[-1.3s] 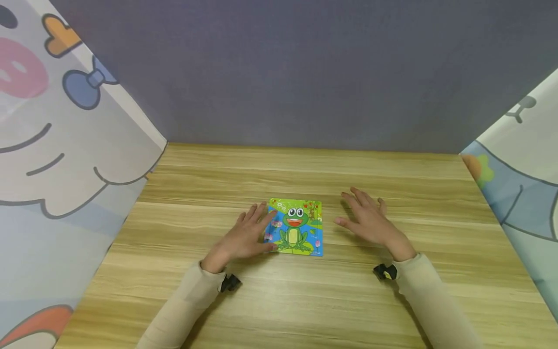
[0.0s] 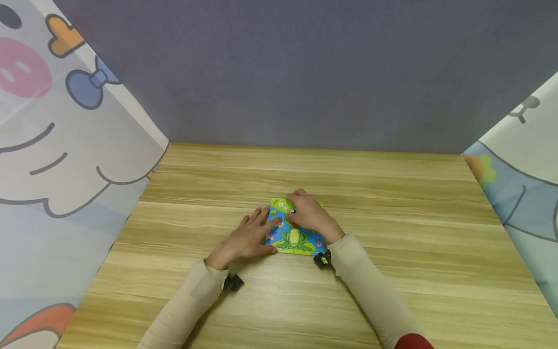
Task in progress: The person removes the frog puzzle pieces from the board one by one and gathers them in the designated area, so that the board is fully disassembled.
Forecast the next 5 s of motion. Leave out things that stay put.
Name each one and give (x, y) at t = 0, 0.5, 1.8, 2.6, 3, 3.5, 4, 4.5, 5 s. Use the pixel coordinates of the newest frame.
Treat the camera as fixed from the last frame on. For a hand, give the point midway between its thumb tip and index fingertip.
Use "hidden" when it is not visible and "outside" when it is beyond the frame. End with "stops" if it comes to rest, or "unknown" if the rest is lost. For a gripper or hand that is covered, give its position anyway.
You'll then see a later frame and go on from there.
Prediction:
green and blue corner puzzle piece with white flowers: (280, 207) (280, 207) (280, 205) (280, 205) (281, 206) (303, 203) (326, 203) (346, 202) (352, 202)
right hand: (284, 208) (278, 210) (278, 211) (279, 207) (285, 203) (307, 202) (334, 200) (355, 200) (361, 200)

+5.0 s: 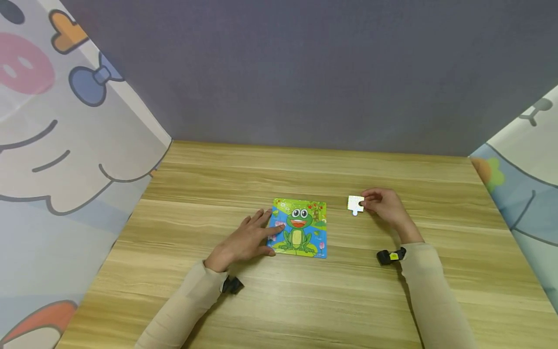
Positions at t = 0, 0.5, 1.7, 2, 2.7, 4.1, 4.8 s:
right hand: (365, 202) (365, 201) (298, 208) (290, 214) (288, 217) (296, 208) (303, 209)

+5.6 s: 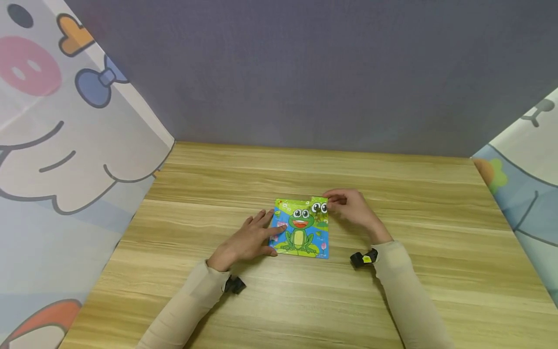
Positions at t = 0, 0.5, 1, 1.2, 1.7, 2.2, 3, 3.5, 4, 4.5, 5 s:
puzzle piece with frog eyes: (319, 206) (342, 203) (361, 204) (370, 204) (380, 206) stops
right hand: (326, 203) (351, 199) (373, 199) (382, 199) (393, 201) (395, 201) (396, 201) (383, 196) (356, 197) (330, 203) (313, 215)

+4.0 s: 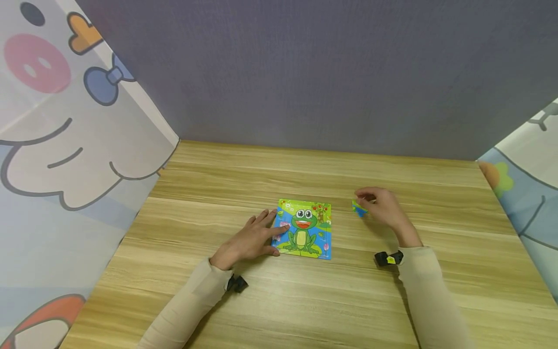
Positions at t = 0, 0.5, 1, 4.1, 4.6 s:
green corner puzzle piece with red-dotted tree: (322, 211) (322, 211) (321, 211) (342, 207) (367, 203)
right hand: (359, 198) (334, 203) (316, 215) (348, 201) (377, 196)

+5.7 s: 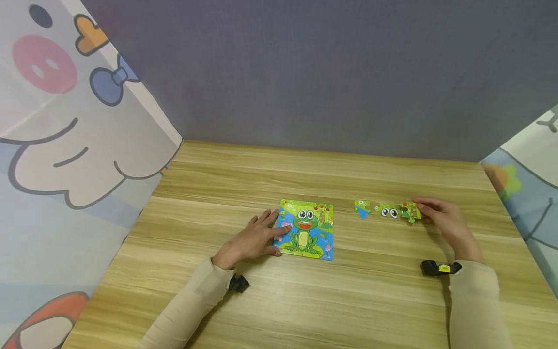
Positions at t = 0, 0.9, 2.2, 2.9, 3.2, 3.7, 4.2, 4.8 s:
right hand: (420, 204) (425, 208) (396, 201) (337, 208) (316, 213) (294, 224) stops

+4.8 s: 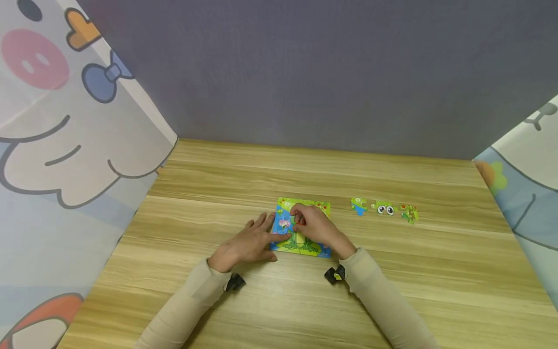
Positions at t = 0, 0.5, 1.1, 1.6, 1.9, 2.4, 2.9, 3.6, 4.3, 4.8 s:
blue puzzle piece with pink lotus: (284, 223) (285, 222) (310, 213) (341, 217) (353, 222) (360, 225) stops
right hand: (291, 225) (292, 220) (319, 215) (352, 217) (365, 219) (372, 222) (371, 223) (355, 212) (306, 219) (300, 224)

